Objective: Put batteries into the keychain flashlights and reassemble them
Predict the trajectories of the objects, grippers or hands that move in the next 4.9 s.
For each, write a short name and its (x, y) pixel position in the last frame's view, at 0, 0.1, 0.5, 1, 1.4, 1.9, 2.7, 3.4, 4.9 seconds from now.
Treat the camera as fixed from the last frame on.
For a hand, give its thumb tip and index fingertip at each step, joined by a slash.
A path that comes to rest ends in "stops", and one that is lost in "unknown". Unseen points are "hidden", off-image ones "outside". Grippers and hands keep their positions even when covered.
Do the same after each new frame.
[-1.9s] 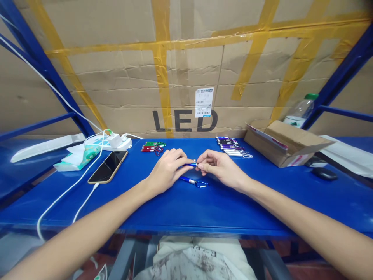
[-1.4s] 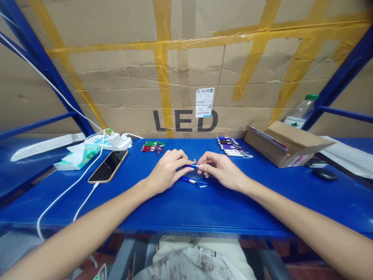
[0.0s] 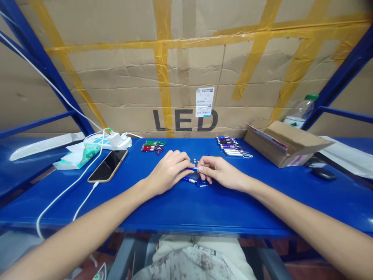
blue flashlight body: (191, 169) (192, 168) (190, 163) (191, 166) (190, 163) (184, 159) (186, 161) (188, 165) (188, 161)
blue end cap with carabiner: hidden hidden hidden hidden hidden (209, 158) (207, 156) (202, 161) (199, 161)
left hand: (194, 171)/(194, 168) (194, 170)/(194, 167) (193, 165)/(193, 162) (193, 169)/(194, 165) (193, 165)/(193, 161) (189, 159)/(189, 159) (191, 162)/(191, 163) (193, 167)/(194, 166) (191, 162)/(192, 162)
right hand: (195, 167)/(201, 172) (195, 167)/(201, 171) (198, 164)/(201, 168) (196, 166)/(201, 171) (206, 154)/(207, 161) (219, 162)/(219, 164) (209, 156)/(204, 153) (202, 166)/(197, 162) (202, 164)/(195, 164)

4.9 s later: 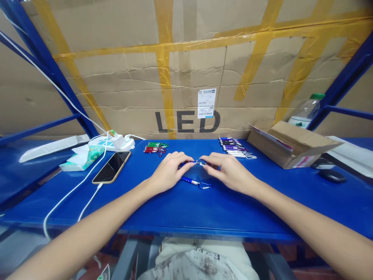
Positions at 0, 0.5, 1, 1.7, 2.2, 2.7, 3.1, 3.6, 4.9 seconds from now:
blue flashlight body: (190, 163) (189, 166) (189, 172) (189, 178) (191, 180) stops
blue flashlight body: hidden hidden hidden (180, 157) (182, 161) (184, 164) (185, 163) (185, 162) (189, 166)
blue end cap with carabiner: (202, 163) (202, 166) (202, 174) (203, 178) (206, 180) stops
silver button battery: (197, 163) (197, 163) (197, 163) (197, 163) (199, 164) (202, 166) (203, 167) hidden hidden
silver button battery: (200, 163) (200, 163) (200, 163) (200, 163) (202, 165) (205, 167) (206, 168) hidden hidden
left hand: (193, 163)/(194, 164) (192, 168)/(192, 165) (192, 172)/(193, 171) (198, 183)/(195, 176) (195, 171)/(195, 171) (184, 163)/(187, 162) (186, 164)/(189, 163) (190, 164)/(190, 161) (192, 169)/(196, 167)
right hand: (204, 165)/(198, 165) (207, 164)/(202, 166) (208, 169)/(207, 171) (208, 168)/(207, 171) (206, 170)/(192, 163) (207, 169)/(194, 165) (208, 167)/(198, 166) (207, 168)/(203, 171) (206, 170)/(205, 173)

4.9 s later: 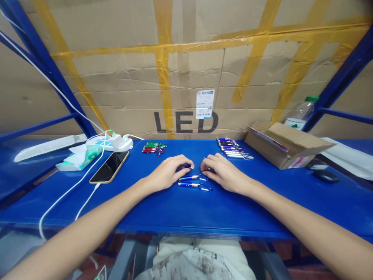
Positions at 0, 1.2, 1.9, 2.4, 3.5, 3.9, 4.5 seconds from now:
right hand: (205, 170)/(203, 173) (205, 170)/(206, 173) (205, 166)/(206, 172) (207, 170)/(208, 173) (211, 168)/(208, 171) (212, 168)/(211, 171) (211, 171)/(213, 172)

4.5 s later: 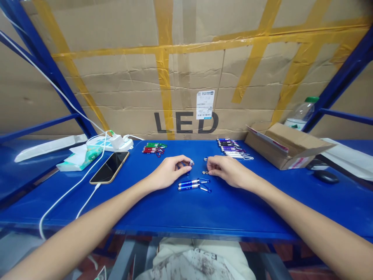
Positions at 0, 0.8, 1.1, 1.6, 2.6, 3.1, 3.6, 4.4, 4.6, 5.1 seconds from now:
blue flashlight body: (188, 163) (188, 164) (189, 165) (189, 167) (194, 171) (194, 172) (194, 172) (191, 168) stops
left hand: (192, 168)/(193, 165) (192, 168)/(193, 165) (193, 169)/(194, 167) (193, 170)/(195, 167) (196, 175)/(196, 171) (196, 176)/(196, 172) (197, 176)/(197, 172) (194, 170)/(194, 167) (193, 168)/(194, 164) (188, 165)/(193, 165)
right hand: (211, 171)/(213, 173) (212, 169)/(205, 168) (211, 169)/(206, 168) (211, 168)/(205, 165) (202, 168)/(197, 162) (200, 170)/(196, 164) (200, 170)/(197, 165) (209, 162)/(202, 160) (211, 163)/(204, 162) (210, 163)/(206, 165)

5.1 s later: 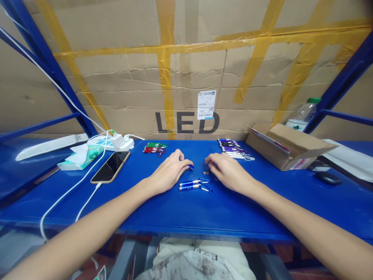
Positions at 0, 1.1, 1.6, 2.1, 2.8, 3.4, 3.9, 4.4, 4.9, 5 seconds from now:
silver button battery: (205, 173) hidden hidden hidden (203, 164) (199, 167) (198, 167) (198, 168) hidden hidden
left hand: (189, 166)/(194, 165) (192, 166)/(190, 162) (194, 170)/(192, 165) (195, 171)/(192, 166) (197, 175)/(196, 171) (199, 177)/(198, 174) (200, 178)/(199, 176) (199, 176)/(198, 173) (195, 170)/(197, 167) (194, 170)/(196, 167)
right hand: (211, 163)/(207, 166) (203, 172)/(202, 177) (205, 172)/(203, 175) (205, 173)/(201, 173) (205, 163)/(200, 158) (202, 168)/(197, 162) (200, 169)/(197, 163) (201, 168)/(197, 163) (212, 170)/(203, 169) (213, 172)/(202, 170)

